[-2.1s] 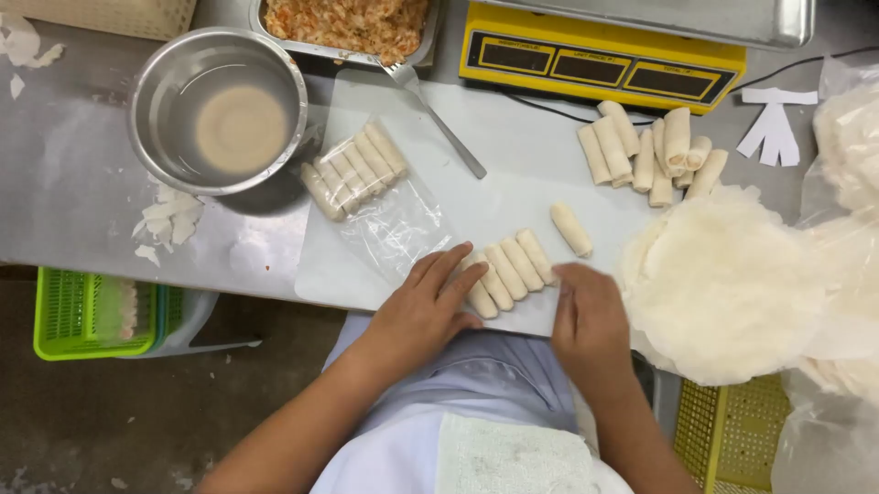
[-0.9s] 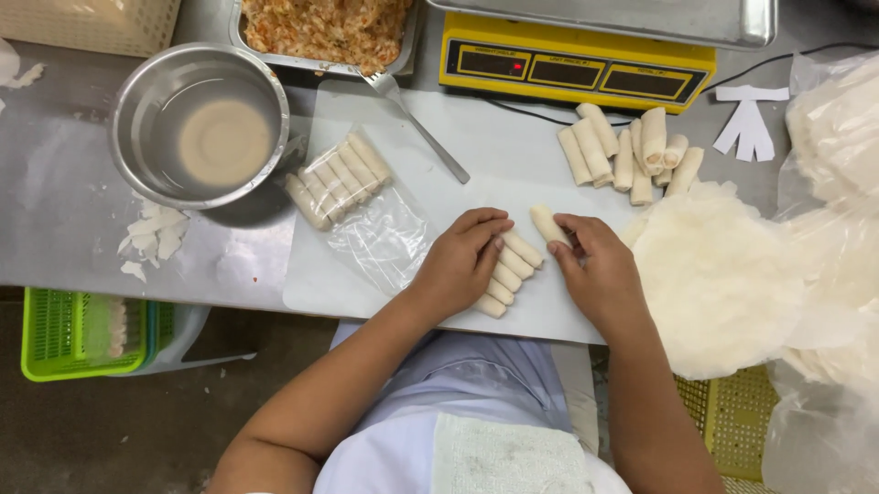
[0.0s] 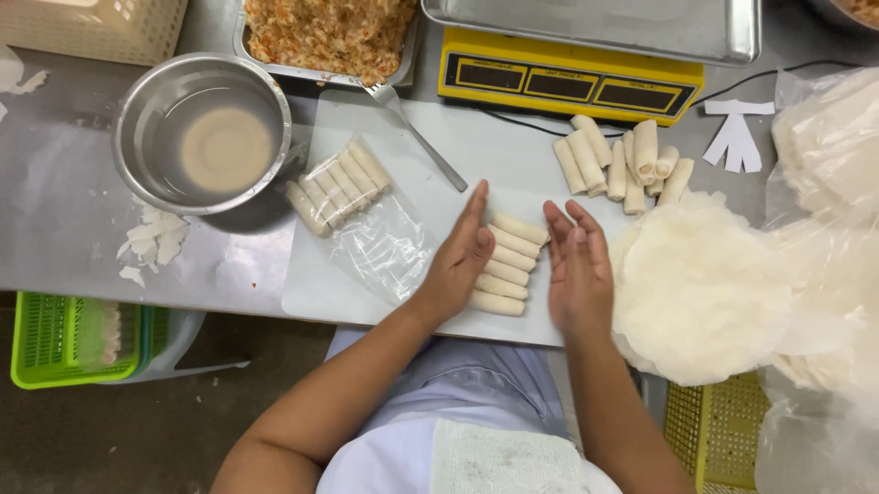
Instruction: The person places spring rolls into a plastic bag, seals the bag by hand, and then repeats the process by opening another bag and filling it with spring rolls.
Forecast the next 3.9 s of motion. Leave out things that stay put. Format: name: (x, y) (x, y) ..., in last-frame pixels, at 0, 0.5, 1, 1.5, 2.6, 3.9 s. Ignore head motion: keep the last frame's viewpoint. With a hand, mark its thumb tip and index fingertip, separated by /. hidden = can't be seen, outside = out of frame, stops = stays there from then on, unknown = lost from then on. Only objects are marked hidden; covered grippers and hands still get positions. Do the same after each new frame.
clear plastic bag with spring rolls: (357, 213) (357, 213) (359, 215) (366, 197) (357, 208) (354, 212)
row of spring rolls: (503, 273) (505, 272) (533, 276) (507, 262) (422, 317) (402, 284)
single spring roll: (519, 229) (512, 228) (550, 239) (522, 225) (411, 277) (414, 244)
left hand: (489, 231)/(485, 184) (492, 235)/(490, 188) (371, 206)/(374, 179) (425, 282)/(414, 228) (376, 280)/(383, 254) (366, 298)/(364, 278)
right hand: (580, 235)/(571, 204) (475, 332)/(500, 233) (501, 299)/(544, 234) (477, 299)/(514, 215) (418, 366)/(412, 305) (393, 335)/(390, 255)

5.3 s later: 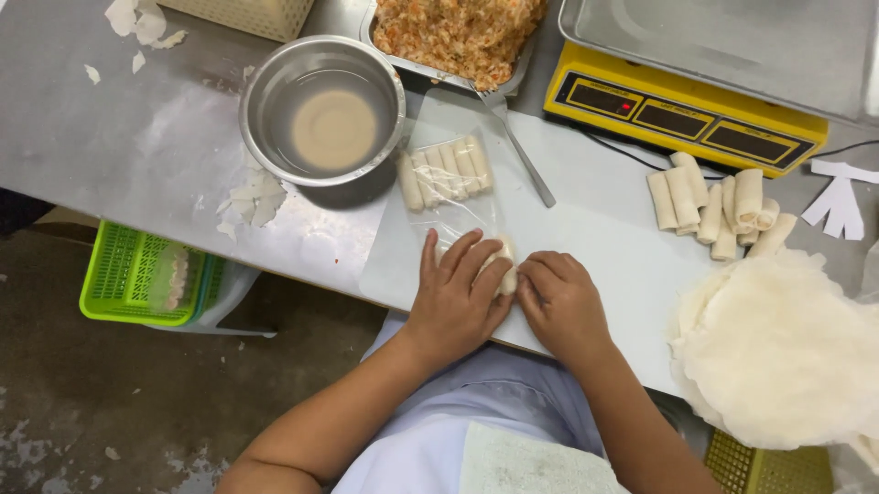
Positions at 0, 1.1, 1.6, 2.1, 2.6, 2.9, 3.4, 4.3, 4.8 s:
clear plastic bag with spring rolls: (456, 213) (455, 228) (451, 231) (448, 233) (454, 229) (465, 238) stops
row of spring rolls: (472, 266) (457, 271) (450, 257) (451, 267) (453, 250) (468, 261) (466, 261) (484, 258) (479, 261)
single spring roll: (507, 261) (495, 250) (487, 248) (487, 264) (492, 242) (507, 242) stops
left hand: (512, 288)/(508, 264) (437, 308)/(428, 293) (429, 314)/(432, 300) (484, 298)/(469, 258) (489, 271)/(497, 269) (457, 320)/(463, 307) (461, 328)/(463, 327) (487, 313)/(489, 297) (524, 328)/(533, 316)
right hand: (519, 273)/(519, 272) (451, 312)/(461, 264) (444, 299)/(463, 247) (495, 302)/(494, 267) (506, 306)/(502, 277) (501, 308)/(501, 278) (454, 294)/(483, 243) (525, 276)/(556, 248) (554, 322)/(526, 322)

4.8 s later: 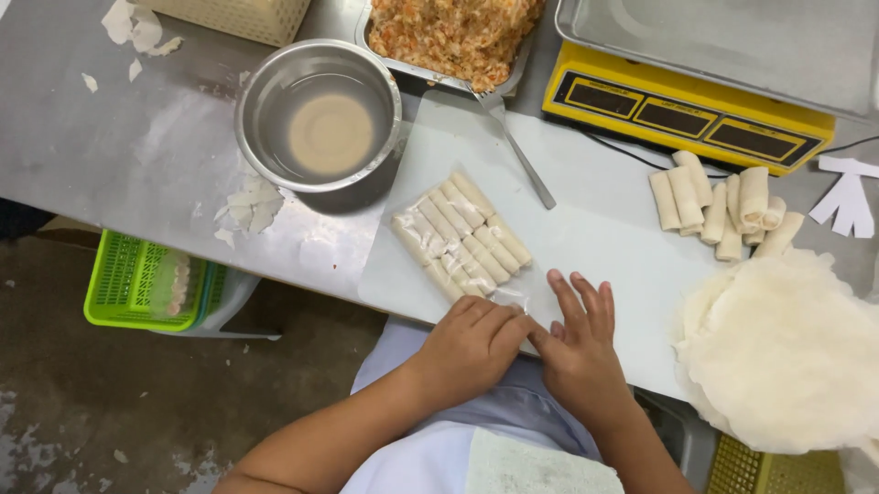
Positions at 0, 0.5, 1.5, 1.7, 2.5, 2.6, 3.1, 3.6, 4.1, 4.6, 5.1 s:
row of spring rolls: (478, 263) (484, 270) (487, 270) (493, 272) stops
left hand: (524, 332)/(533, 319) (454, 240)/(444, 222) (451, 240)/(441, 228) (472, 243)/(460, 230) (457, 257)/(446, 233) (472, 282)/(457, 251) (443, 269)/(441, 251) (468, 259)/(461, 249) (477, 237)/(471, 235) (509, 238)/(506, 190) (477, 273)/(468, 227)
right hand: (555, 325)/(526, 325) (530, 273)/(495, 259) (553, 301)/(531, 264) (552, 303)/(529, 274) (545, 318)/(500, 314) (543, 315)/(496, 311) (540, 310)/(496, 305) (546, 312)/(501, 293) (563, 310)/(529, 295) (556, 300)/(594, 276) (531, 317)/(503, 302)

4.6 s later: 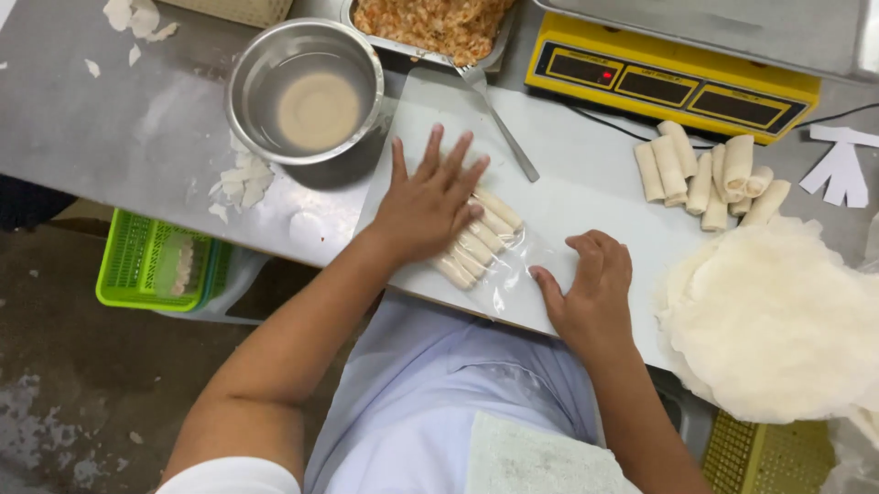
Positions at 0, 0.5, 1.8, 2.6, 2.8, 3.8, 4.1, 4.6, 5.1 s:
clear plastic bag with spring rolls: (455, 221) (452, 223) (458, 223) (626, 309) (664, 301) (537, 278) (540, 273) stops
row of spring rolls: (475, 243) (473, 243) (486, 234) (628, 297) (666, 288) (564, 282) (565, 278) stops
left hand: (486, 206)/(485, 160) (456, 242)/(449, 198) (484, 282)/(481, 279) (632, 278)/(644, 250) (595, 276)/(603, 233) (528, 261)/(526, 235) (551, 243)/(553, 220) (561, 234)/(562, 215) (579, 231)/(583, 209)
right hand: (536, 269)/(572, 244) (509, 284)/(481, 270) (563, 239)/(557, 211) (658, 298)/(672, 299) (714, 313)/(711, 306) (641, 276)/(651, 264) (654, 246)/(653, 217) (632, 234)/(654, 196) (629, 226)/(649, 184)

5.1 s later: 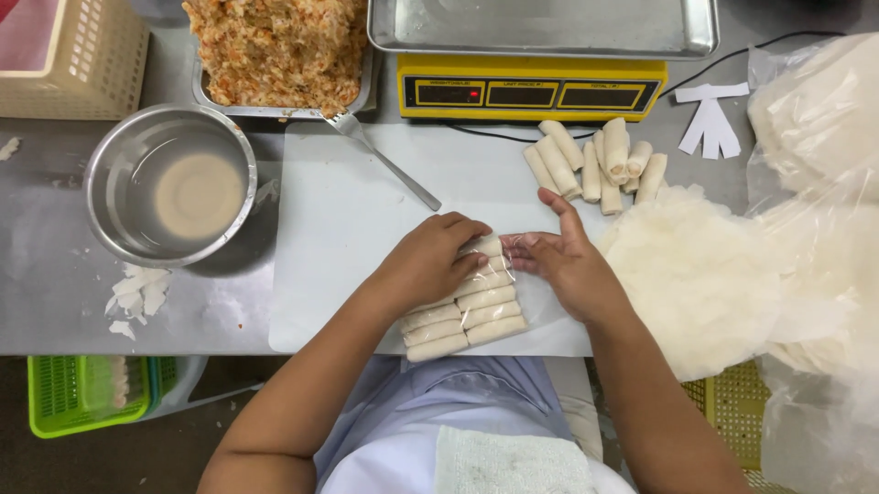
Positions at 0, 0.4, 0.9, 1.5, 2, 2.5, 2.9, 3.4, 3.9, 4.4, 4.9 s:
clear plastic bag with spring rolls: (464, 299) (462, 299) (463, 300) (461, 302) (459, 303) (458, 302) (459, 305) (636, 448) outside outside outside
row of spring rolls: (488, 298) (487, 298) (488, 300) (485, 301) (485, 303) (484, 304) (488, 308) (682, 465) outside outside hidden
left hand: (484, 259)/(485, 233) (492, 256)/(494, 229) (492, 254)/(493, 229) (515, 250)/(505, 223) (527, 251)/(513, 239) (529, 250)/(513, 251) (519, 266)/(527, 234) outside/(674, 468) (582, 368)/(594, 342) (503, 337)/(505, 309) (486, 324)/(492, 299)
right hand: (532, 238)/(541, 191) (509, 262)/(543, 191) (536, 242)/(555, 206) (710, 263)/(729, 241) (564, 259)/(557, 259) (629, 307)/(634, 315) (632, 404)/(606, 383) outside/(656, 478) outside outside outside

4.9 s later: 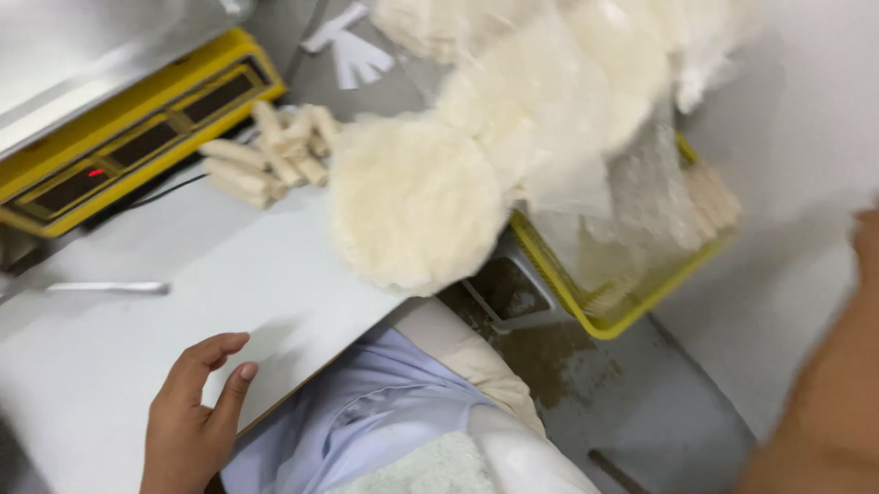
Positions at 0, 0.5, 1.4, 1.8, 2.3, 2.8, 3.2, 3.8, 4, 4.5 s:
pile of spring rolls: (271, 151) (271, 151) (271, 151) (271, 151) (271, 151) (268, 156) (276, 157) (237, 228) (239, 229) (240, 192)
left hand: (246, 368)/(241, 341) (81, 461)/(110, 443) (87, 406)/(91, 380) (329, 271)/(323, 247) (350, 259)/(357, 228) (289, 191)/(218, 147) (269, 207)/(238, 163) (239, 269)/(164, 205) (247, 274)/(179, 205) (281, 243)/(195, 177)

